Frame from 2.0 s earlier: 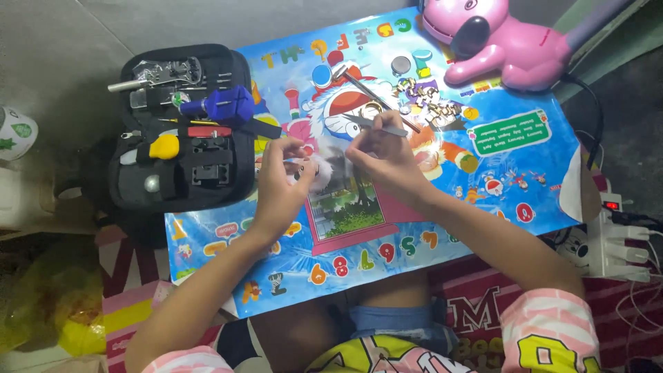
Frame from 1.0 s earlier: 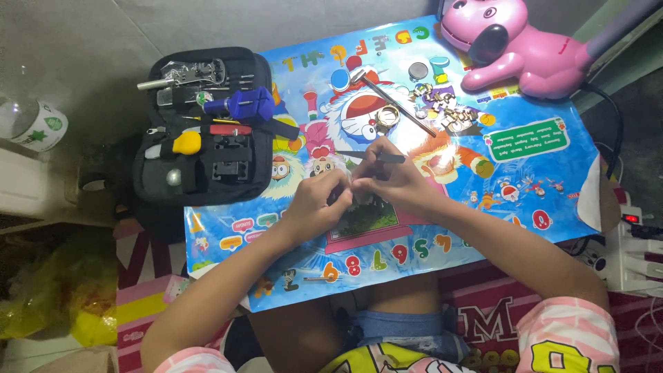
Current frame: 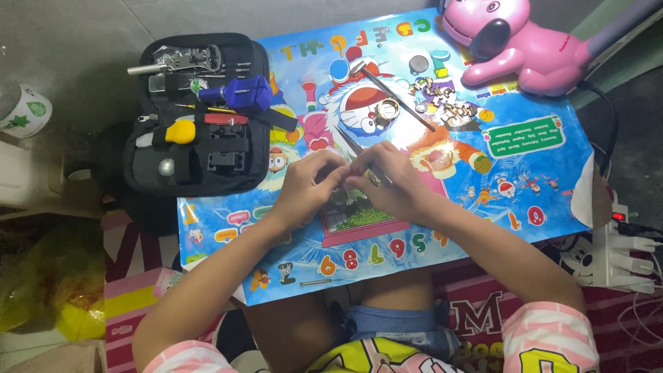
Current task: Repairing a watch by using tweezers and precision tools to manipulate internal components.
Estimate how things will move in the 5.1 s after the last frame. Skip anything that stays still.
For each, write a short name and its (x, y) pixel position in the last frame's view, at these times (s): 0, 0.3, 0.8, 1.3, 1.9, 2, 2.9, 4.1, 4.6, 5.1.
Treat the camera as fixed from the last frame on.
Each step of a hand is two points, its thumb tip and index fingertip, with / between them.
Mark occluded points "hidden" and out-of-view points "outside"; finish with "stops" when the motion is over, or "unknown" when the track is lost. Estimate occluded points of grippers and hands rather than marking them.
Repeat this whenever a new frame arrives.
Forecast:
metal tweezers: (365, 159) (365, 154) (382, 142) (373, 145) (373, 151) (374, 151) (376, 148) (367, 157) (373, 151) (376, 150)
right hand: (347, 175)/(358, 169) (351, 175)/(359, 165) (355, 167)/(375, 151) (353, 171)/(371, 153) (353, 172)/(367, 157) (352, 174)/(368, 156) (352, 175)/(368, 155) (358, 173)/(363, 174) (352, 170)/(366, 157) (355, 172)/(370, 157)

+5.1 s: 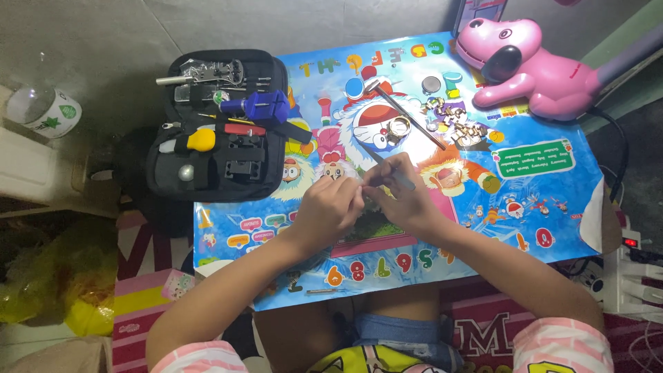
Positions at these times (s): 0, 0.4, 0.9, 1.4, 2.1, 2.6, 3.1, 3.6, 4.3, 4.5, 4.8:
metal tweezers: (388, 168) (381, 176) (386, 173) (386, 169) (392, 161) (391, 158) (393, 156) (401, 154) (394, 169) (391, 172) (390, 173)
left hand: (361, 186)/(354, 201) (367, 196)/(353, 203) (363, 188)/(353, 199) (379, 206)/(376, 168) (386, 214)/(381, 171) (383, 206)/(373, 165) (383, 210)/(373, 165) (378, 202)/(369, 163) (378, 203)/(371, 160) (377, 205)/(372, 162) (381, 210)/(377, 166)
right hand: (366, 188)/(382, 174) (367, 195)/(375, 183) (369, 191)/(381, 183) (371, 193)/(384, 176) (378, 186)/(392, 164) (371, 182)/(390, 160) (372, 179)/(394, 159) (375, 180)/(400, 163) (382, 183)/(392, 185) (377, 183)/(390, 187) (378, 187)/(389, 187)

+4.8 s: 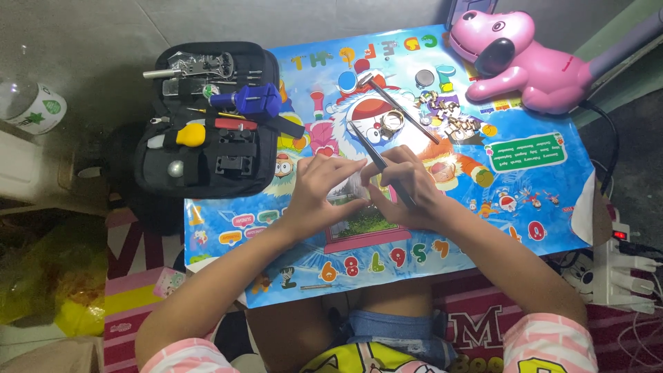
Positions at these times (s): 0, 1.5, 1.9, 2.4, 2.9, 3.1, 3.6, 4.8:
metal tweezers: (382, 166) (384, 165) (394, 158) (393, 156) (394, 153) (392, 154) (391, 156) (405, 144)
small clear plastic bag: (348, 184) (345, 185) (339, 174) (314, 142) (316, 158) (322, 164) (323, 159) (337, 156)
left hand: (373, 203)/(369, 159) (367, 200)/(366, 167) (353, 174)/(344, 148) (308, 136)/(319, 122) (331, 164)/(330, 142) (335, 171)/(336, 147) (335, 162)/(336, 143) (347, 159)/(343, 143)
right hand: (370, 180)/(381, 180) (375, 180)/(386, 185) (377, 177)/(391, 179) (380, 171)/(389, 177) (382, 168)/(390, 171) (379, 169)/(386, 173) (381, 171)/(388, 175) (390, 162)/(399, 164)

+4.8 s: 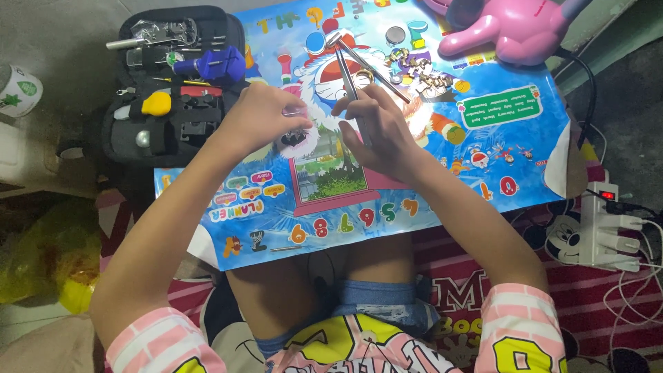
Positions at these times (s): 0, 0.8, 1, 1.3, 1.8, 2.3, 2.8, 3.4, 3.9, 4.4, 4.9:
small clear plastic bag: (297, 120) (301, 122) (301, 121) (304, 119) (309, 118) (307, 118) (302, 119) (301, 121) (297, 119) (286, 102) (219, 112)
left hand: (306, 122)/(303, 107) (310, 126)/(299, 109) (308, 126)/(298, 107) (309, 126)/(300, 103) (316, 126)/(304, 98) (312, 126)/(303, 100) (310, 125)/(299, 95) (308, 127)/(298, 101) (300, 121)/(292, 89) (277, 119)/(271, 85) (213, 117)/(218, 103)
right hand: (343, 119)/(347, 117) (344, 121)/(355, 111) (345, 120)/(356, 111) (345, 121)/(356, 110) (345, 121)/(355, 111) (344, 120)/(355, 112) (346, 120)/(356, 114) (345, 119)/(355, 111) (347, 117)/(355, 113) (347, 123)/(352, 116) (310, 207)/(297, 199)

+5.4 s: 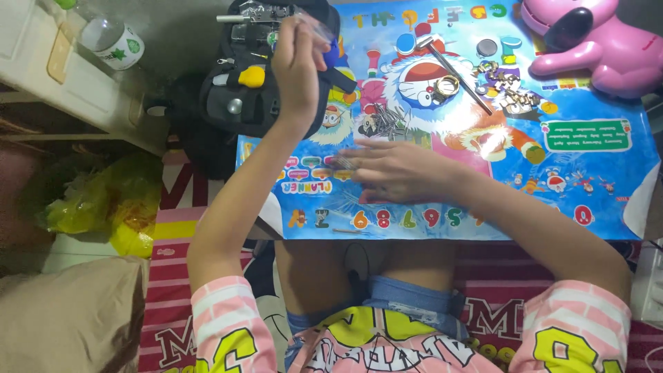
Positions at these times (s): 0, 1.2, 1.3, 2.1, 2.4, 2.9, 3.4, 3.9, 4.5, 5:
metal tweezers: hidden (413, 120) (419, 108) (435, 88) (424, 86) (419, 90) (417, 109) (425, 111) (416, 123) (401, 132)
small clear plastic bag: (314, 31) (333, 113) (336, 114) (356, 82) (362, 96) (353, 101) (372, 105) (383, 119) (385, 130) (377, 136)
left hand: (302, 29)/(317, 29) (325, 130)/(330, 115) (327, 121)/(329, 110) (347, 89)/(351, 85) (362, 108)/(364, 103) (368, 101)/(355, 102) (370, 107)/(376, 77) (380, 129)/(391, 100) (386, 146)/(396, 120) (387, 161)/(391, 131)
right hand: (361, 205)/(366, 183) (399, 141)/(412, 124) (407, 134)/(420, 119) (413, 110)/(429, 104) (409, 116)/(422, 107) (399, 126)/(414, 108) (395, 131)/(417, 128) (401, 121)/(424, 117) (403, 131)/(417, 131) (402, 140)/(404, 144)

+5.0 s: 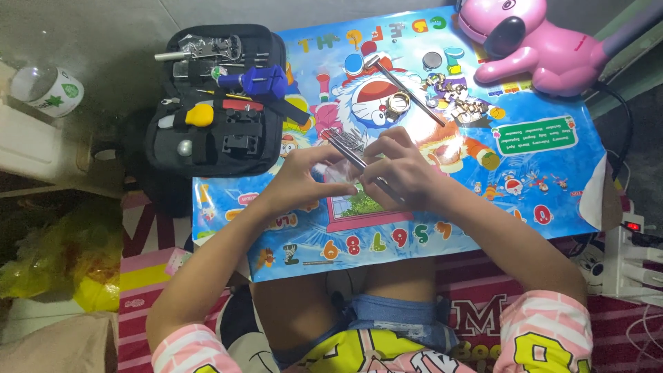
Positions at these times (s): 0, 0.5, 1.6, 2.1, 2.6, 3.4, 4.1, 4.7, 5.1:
metal tweezers: (363, 166) (359, 169) (406, 119) (407, 115) (406, 115) hidden hidden hidden hidden
small clear plastic bag: (340, 171) (335, 171) (323, 146) (336, 150) (356, 150) (369, 149) (361, 146) (344, 145) (346, 170)
left hand: (353, 194)/(354, 163) (350, 195)/(350, 156) (332, 161)/(327, 126) (331, 160)/(329, 126) (372, 171)/(364, 120) (380, 173)/(380, 129) (374, 160)/(364, 124) (350, 160)/(334, 118) (361, 191)/(353, 148)
right hand: (365, 172)/(367, 179) (363, 178)/(364, 184) (397, 119)/(392, 124) (398, 109)/(414, 133) (396, 110)/(415, 134) (394, 116)/(408, 134) (388, 122)/(401, 134) (385, 140)/(366, 139) (362, 173)/(352, 172)

